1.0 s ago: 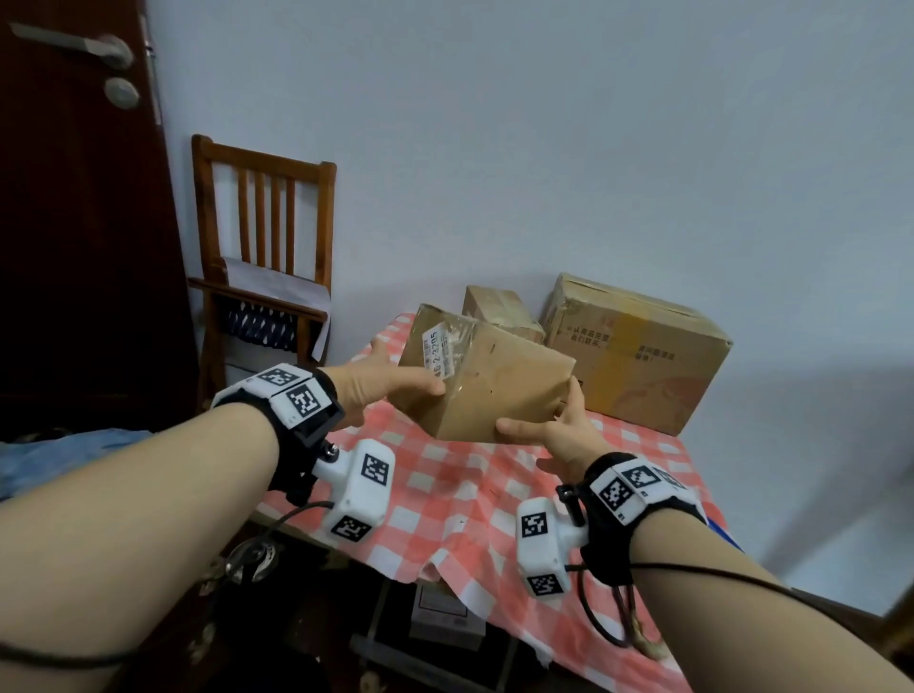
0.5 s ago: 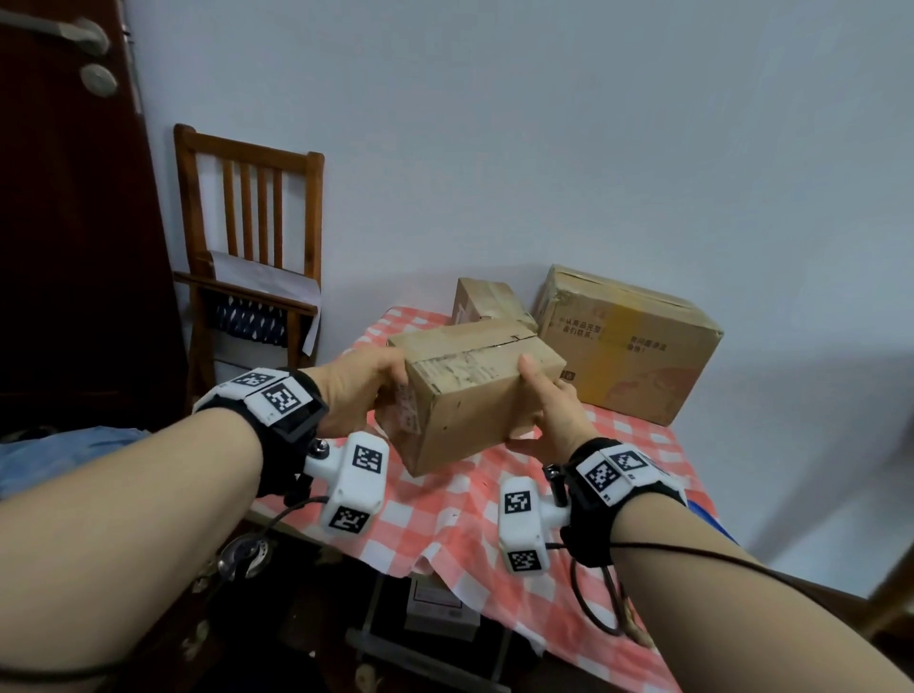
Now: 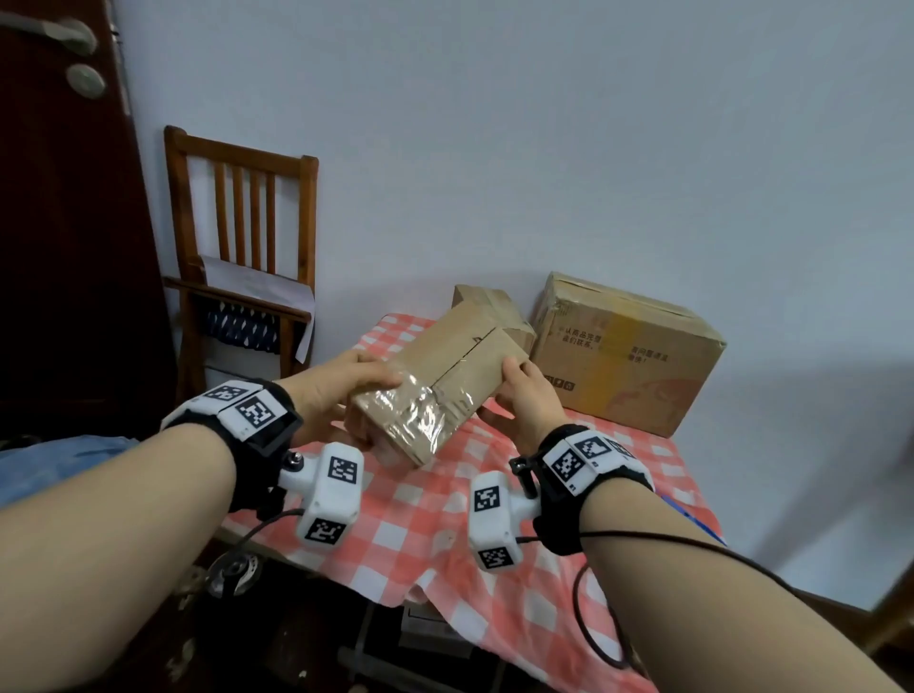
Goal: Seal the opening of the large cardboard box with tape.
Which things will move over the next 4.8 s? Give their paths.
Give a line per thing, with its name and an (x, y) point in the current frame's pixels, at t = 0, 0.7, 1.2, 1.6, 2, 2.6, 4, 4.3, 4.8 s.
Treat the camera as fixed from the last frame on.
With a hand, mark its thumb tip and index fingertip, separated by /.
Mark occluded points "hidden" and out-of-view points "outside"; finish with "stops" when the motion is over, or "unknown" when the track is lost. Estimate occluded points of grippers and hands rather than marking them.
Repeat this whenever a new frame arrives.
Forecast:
small cardboard box with white label: (440, 380) (404, 309) (415, 306) (435, 324) stops
small plain cardboard box: (497, 313) (474, 332) (486, 312) (494, 327) (497, 335) stops
blue tape dispenser: (691, 520) (691, 520) (691, 520) (691, 520) (691, 520) (690, 571) (623, 414) (598, 420) (613, 430)
large metal scissors: (600, 614) (600, 614) (600, 614) (600, 614) (600, 614) (600, 614) (600, 614) (600, 614) (603, 567)
left hand: (410, 384)/(396, 379) (402, 297)/(405, 314) (410, 288)/(407, 305) (430, 303)/(425, 313) (496, 357)/(476, 370) (541, 515)/(515, 495) (557, 422)/(547, 414) (542, 414)/(536, 411) (534, 513)/(542, 499)
right hand: (500, 360)/(491, 361) (458, 342)/(495, 314) (465, 321)/(484, 302) (503, 335)/(496, 333) (582, 403)/(584, 412) (678, 569)/(717, 530) (639, 451)/(654, 407) (622, 451)/(620, 400) (585, 572)/(614, 546)

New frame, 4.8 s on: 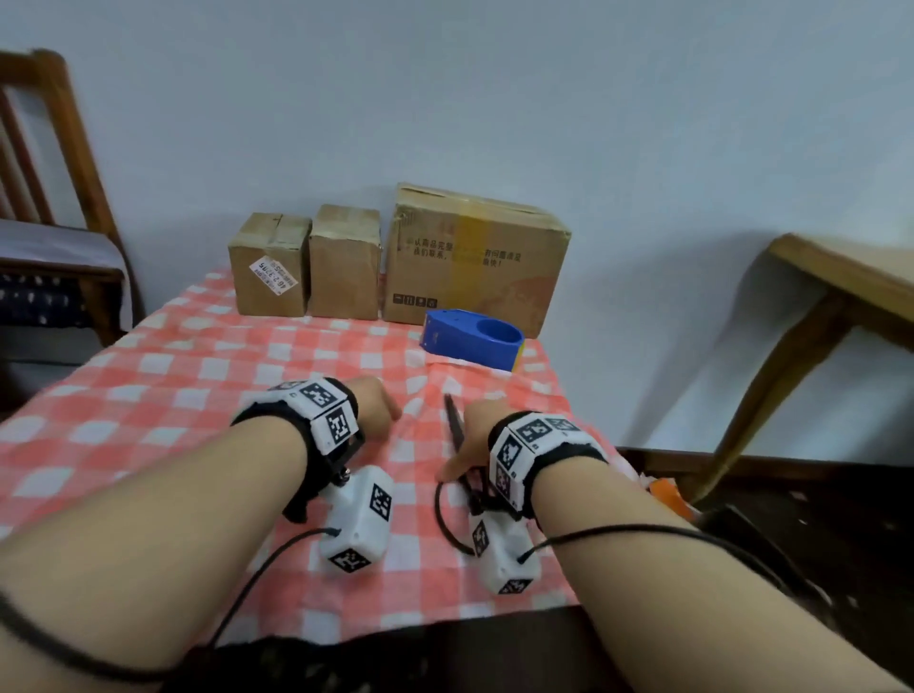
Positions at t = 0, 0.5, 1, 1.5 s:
large metal scissors: (463, 469) (458, 478) (404, 342) (343, 318)
left hand: (380, 432)/(395, 417) (383, 538)/(399, 478) (304, 446)/(281, 455) (248, 316)/(244, 323)
right hand: (439, 477)/(464, 445) (457, 495)/(477, 484) (437, 371)/(448, 360) (374, 323)/(376, 323)

